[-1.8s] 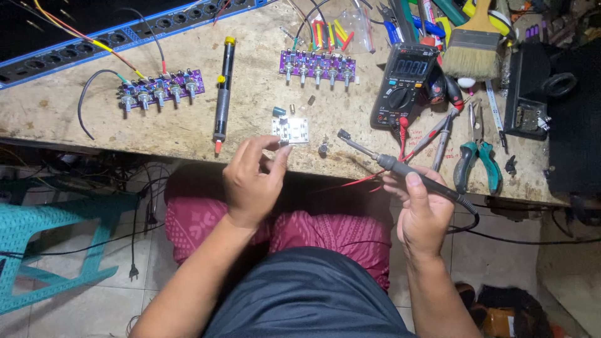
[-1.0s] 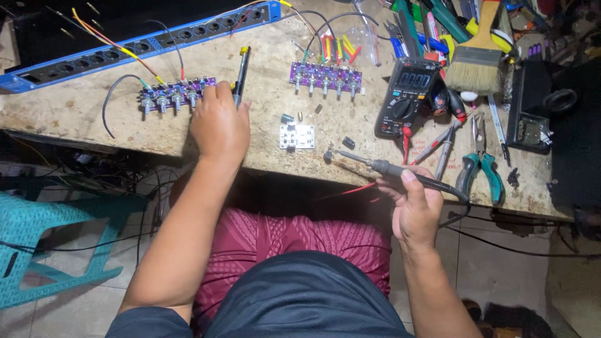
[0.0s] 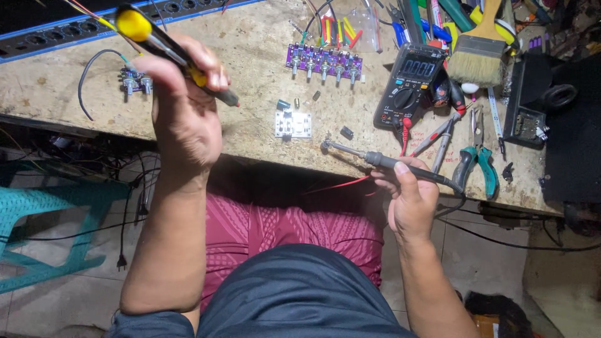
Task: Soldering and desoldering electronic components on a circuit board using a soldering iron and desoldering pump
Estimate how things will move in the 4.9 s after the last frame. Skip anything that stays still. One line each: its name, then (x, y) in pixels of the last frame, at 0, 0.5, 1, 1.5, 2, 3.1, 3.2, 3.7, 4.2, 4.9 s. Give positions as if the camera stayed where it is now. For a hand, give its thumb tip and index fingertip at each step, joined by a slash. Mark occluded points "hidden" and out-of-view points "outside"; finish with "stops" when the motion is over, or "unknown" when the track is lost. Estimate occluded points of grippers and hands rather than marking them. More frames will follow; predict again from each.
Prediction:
grey and black soldering iron: (386, 162) (384, 162) (386, 162) (386, 162) (386, 163) outside outside (586, 114) stops
black and yellow desoldering pump: (183, 64) (203, 105) (261, 125) (268, 125) (253, 127) (231, 82) (233, 84) (225, 82) stops
small black capacitor: (325, 146) (325, 146) (325, 146) (325, 146) (325, 146) (325, 146) (325, 146) (325, 146) (326, 147) (342, 153)
left hand: (149, 68)/(205, 66) (189, 117)/(212, 90) (264, 126)/(264, 112) (269, 122)/(274, 112) (210, 134)/(270, 129) (255, 75)/(242, 48) (257, 80)/(243, 52) (301, 145)/(288, 98) (301, 144)/(292, 108) (308, 156)/(285, 118)
right hand: (399, 167)/(399, 160) (398, 166)/(397, 160) (398, 164)/(397, 160) (399, 164)/(398, 160) (400, 165)/(399, 160) outside (594, 147)/(600, 144) (497, 149)/(526, 147) (321, 149)/(329, 140) (343, 157)/(350, 146)

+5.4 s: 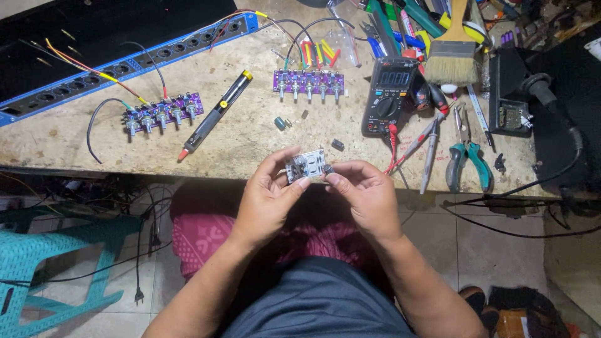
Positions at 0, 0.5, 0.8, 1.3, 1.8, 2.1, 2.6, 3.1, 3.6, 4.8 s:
small white and blue circuit board: (306, 166) (307, 172) (306, 172) (302, 170) (292, 162) (303, 168) (298, 164) (289, 163) (317, 179) (313, 176)
small black capacitor: (327, 169) (329, 167) (329, 168) (331, 171) (334, 174) (336, 175) (336, 169) (355, 171) (338, 184) (333, 185)
left hand: (308, 183)/(297, 148) (317, 192)/(302, 154) (318, 192)/(301, 155) (313, 186)/(296, 155) (303, 180)/(283, 148) (314, 189)/(295, 154) (301, 179)/(286, 144) (281, 170)/(282, 146) (337, 194)/(333, 172) (328, 186)/(332, 176)
right hand: (330, 175)/(334, 164) (333, 174)/(335, 162) (335, 173)/(335, 161) (322, 202)/(312, 179) (335, 180)/(338, 163) (338, 177)/(339, 169) (336, 180)/(346, 160) (354, 181)/(352, 178) (344, 189)/(346, 182) (336, 187)/(335, 173)

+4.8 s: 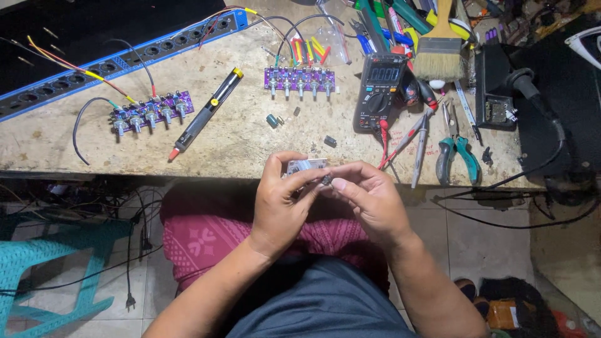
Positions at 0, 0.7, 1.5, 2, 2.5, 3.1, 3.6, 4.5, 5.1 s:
small white and blue circuit board: (306, 172) (311, 176) (310, 178) (313, 183) (317, 193) (316, 199) (314, 200) (310, 186) (299, 183)
small black capacitor: (327, 180) (323, 174) (319, 176) (320, 180) (326, 196) (324, 202) (321, 203) (318, 181) hidden
left hand: (322, 181)/(326, 170) (313, 184)/(307, 157) (314, 188)/(307, 162) (315, 201)/(309, 177) (318, 210)/(318, 192) (314, 212)/(319, 197) (310, 212)/(314, 197) (316, 209)/(305, 163) (310, 197)/(301, 160)
right hand: (330, 182)/(328, 168) (325, 181)/(331, 172) (323, 181)/(324, 176) (321, 194)/(324, 189) (333, 203)/(331, 196) (326, 210)/(327, 206) (326, 210)/(324, 206) (325, 178)/(318, 169) (314, 177)/(310, 170)

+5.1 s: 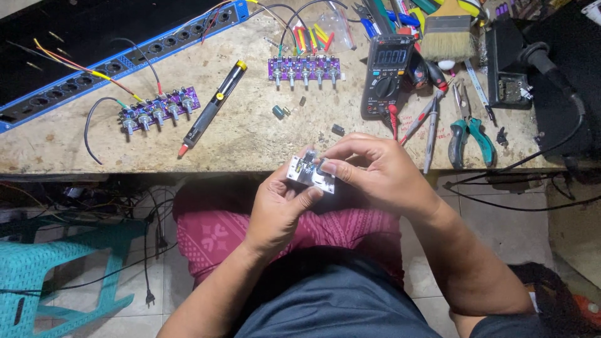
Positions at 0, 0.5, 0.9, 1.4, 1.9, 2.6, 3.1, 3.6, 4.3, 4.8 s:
small white and blue circuit board: (311, 173) (311, 176) (313, 174) (311, 173) (307, 160) (310, 170) (320, 156) (319, 163) stops
left hand: (322, 186)/(311, 150) (324, 191)/(309, 158) (324, 186)/(312, 157) (323, 187)/(312, 158) (311, 166)/(303, 136) (316, 180)/(303, 136) (314, 162)/(303, 147) (315, 168)/(302, 157) (315, 172)/(303, 164) (312, 175)/(310, 143)
right hand: (325, 165)/(320, 158) (322, 171)/(319, 167) (324, 172)/(320, 166) (323, 171)/(321, 167) (337, 171)/(328, 140) (331, 183)/(324, 159) (335, 157)/(323, 150) (327, 173)/(324, 154) (329, 176)/(330, 159) (328, 182)/(328, 163)

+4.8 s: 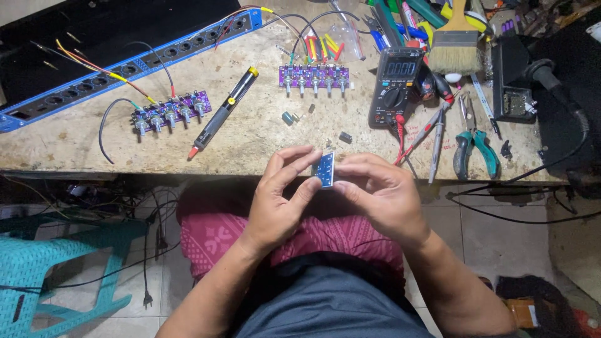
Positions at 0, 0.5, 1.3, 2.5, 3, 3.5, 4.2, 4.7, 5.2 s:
small white and blue circuit board: (324, 170) (318, 182) (315, 179) (322, 176) (321, 178) (280, 169) (283, 142) (277, 142) (297, 144)
small black capacitor: hidden (325, 189) (323, 183) hidden hidden hidden hidden hidden (302, 156)
left hand: (319, 180)/(318, 149) (322, 199)/(316, 159) (320, 192)/(308, 158) (330, 190)/(318, 157) (330, 194)/(317, 160) (276, 171)/(275, 147) (287, 144)/(270, 126) (280, 138)/(264, 124) (297, 147)/(284, 122)
right hand: (334, 187)/(335, 168) (330, 195)/(324, 183) (328, 184)/(317, 174) (333, 185)/(328, 173) (333, 185)/(331, 175) (370, 137)/(368, 129) (346, 151)/(342, 126) (335, 147)/(337, 124) (340, 151)/(342, 132)

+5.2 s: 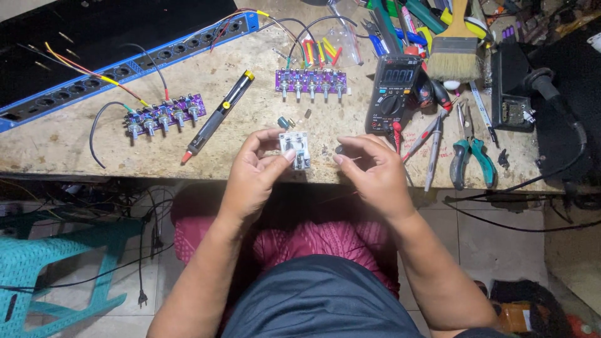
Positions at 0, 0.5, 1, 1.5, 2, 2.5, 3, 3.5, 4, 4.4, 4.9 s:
small white and blue circuit board: (295, 150) (307, 164) (308, 167) (314, 180) (317, 181) (313, 180) (315, 187) (313, 187) (313, 188) (314, 188) (321, 193)
small black capacitor: (300, 162) (304, 169) (307, 176) (308, 179) (309, 182) (309, 186) (314, 195) (311, 196) (312, 195) (317, 195) hidden
small black capacitor: (341, 150) (331, 163) (337, 172) (346, 172) (346, 172) (337, 183) hidden hidden hidden hidden hidden
left hand: (294, 153)/(282, 127) (314, 179)/(294, 154) (313, 189)/(298, 163) (301, 181)/(301, 164) (303, 183)/(303, 165) (316, 199)/(302, 175) (324, 206)/(306, 184) (316, 207)/(299, 184) (318, 208)/(301, 185) (322, 205)/(306, 186) (328, 209)/(312, 193)
right hand: (338, 157)/(340, 139) (333, 172)/(338, 156) (340, 180)/(346, 166) (348, 182)/(358, 170) (351, 181)/(358, 167) (336, 195)/(352, 174) (329, 196)/(338, 187) (333, 231)/(324, 224) (324, 203)/(325, 205) (326, 204)/(326, 202) (332, 201)/(330, 204)

